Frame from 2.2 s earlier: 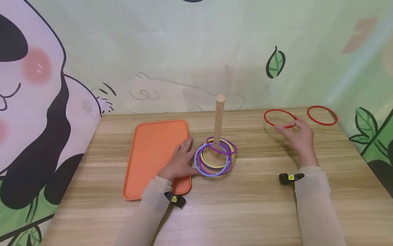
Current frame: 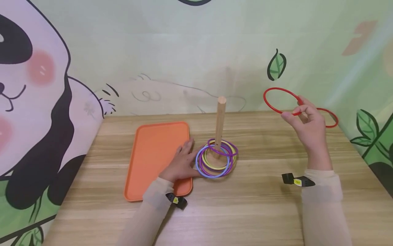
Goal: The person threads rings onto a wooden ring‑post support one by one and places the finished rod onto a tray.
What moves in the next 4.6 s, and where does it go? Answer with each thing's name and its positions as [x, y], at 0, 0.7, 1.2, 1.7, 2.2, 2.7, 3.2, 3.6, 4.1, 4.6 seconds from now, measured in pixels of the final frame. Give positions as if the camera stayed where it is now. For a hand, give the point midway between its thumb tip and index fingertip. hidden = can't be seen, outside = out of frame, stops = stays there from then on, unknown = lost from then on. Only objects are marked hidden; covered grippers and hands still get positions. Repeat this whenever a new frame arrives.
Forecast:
red plastic ring: [283, 101] [282, 98] [278, 97] [267, 96] [258, 93] [250, 92] [237, 97] [235, 103] [237, 111] [236, 119]
right hand: [278, 115] [279, 115] [275, 114] [266, 114] [259, 110] [252, 109] [241, 114] [240, 119] [241, 127] [240, 135]

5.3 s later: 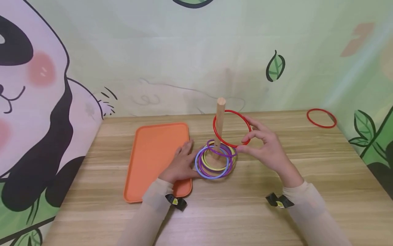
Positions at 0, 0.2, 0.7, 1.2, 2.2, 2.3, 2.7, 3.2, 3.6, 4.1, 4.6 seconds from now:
red plastic ring: [232, 129] [232, 129] [231, 132] [233, 135] [231, 145] [231, 146] [230, 147] [229, 150] [230, 151] [228, 155] [226, 157]
right hand: [236, 145] [235, 146] [234, 147] [236, 148] [234, 155] [235, 156] [234, 157] [234, 159] [234, 160] [233, 163] [229, 167]

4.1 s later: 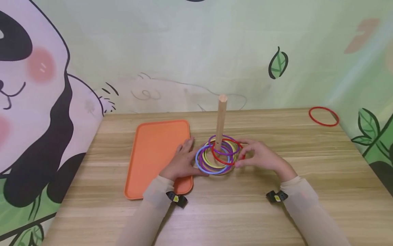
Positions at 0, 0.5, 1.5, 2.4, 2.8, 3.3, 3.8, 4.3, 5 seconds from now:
red plastic ring: [228, 152] [227, 155] [225, 145] stops
red plastic ring: [324, 116] [324, 116] [324, 116] [318, 119] [312, 125] [304, 128] [302, 129] [302, 125] [295, 117]
right hand: [233, 161] [230, 164] [302, 129] [306, 127] [301, 132] [293, 137] [292, 137] [292, 133] [288, 127]

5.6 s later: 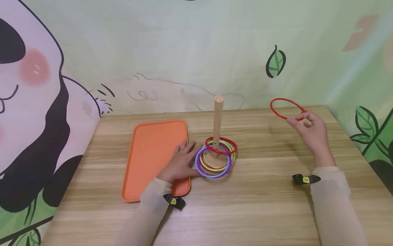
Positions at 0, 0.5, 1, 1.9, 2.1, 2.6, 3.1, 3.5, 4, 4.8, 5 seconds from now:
red plastic ring: [288, 109] [288, 103] [287, 99] [280, 96] [276, 95] [271, 92] [266, 88] [259, 88] [250, 88] [234, 95] [229, 99]
right hand: [282, 120] [284, 115] [285, 113] [278, 111] [274, 110] [272, 107] [266, 103] [261, 103] [254, 103] [242, 110] [237, 114]

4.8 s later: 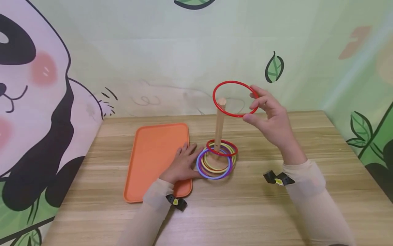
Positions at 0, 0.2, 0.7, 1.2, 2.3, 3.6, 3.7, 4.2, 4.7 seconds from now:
red plastic ring: [235, 99] [231, 103] [224, 111] [220, 119] [218, 127] [222, 132] [222, 133] [222, 137] [222, 145]
right hand: [243, 114] [238, 117] [230, 125] [228, 131] [225, 136] [227, 140] [227, 140] [227, 143] [226, 147]

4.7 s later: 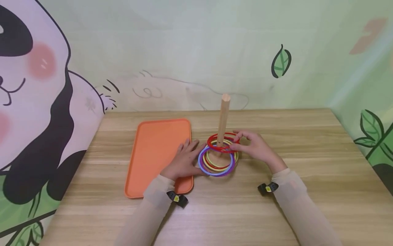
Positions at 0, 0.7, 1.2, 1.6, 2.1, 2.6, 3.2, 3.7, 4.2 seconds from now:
right hand: [228, 143] [228, 148] [226, 140] [221, 132] [217, 125] [215, 127] stops

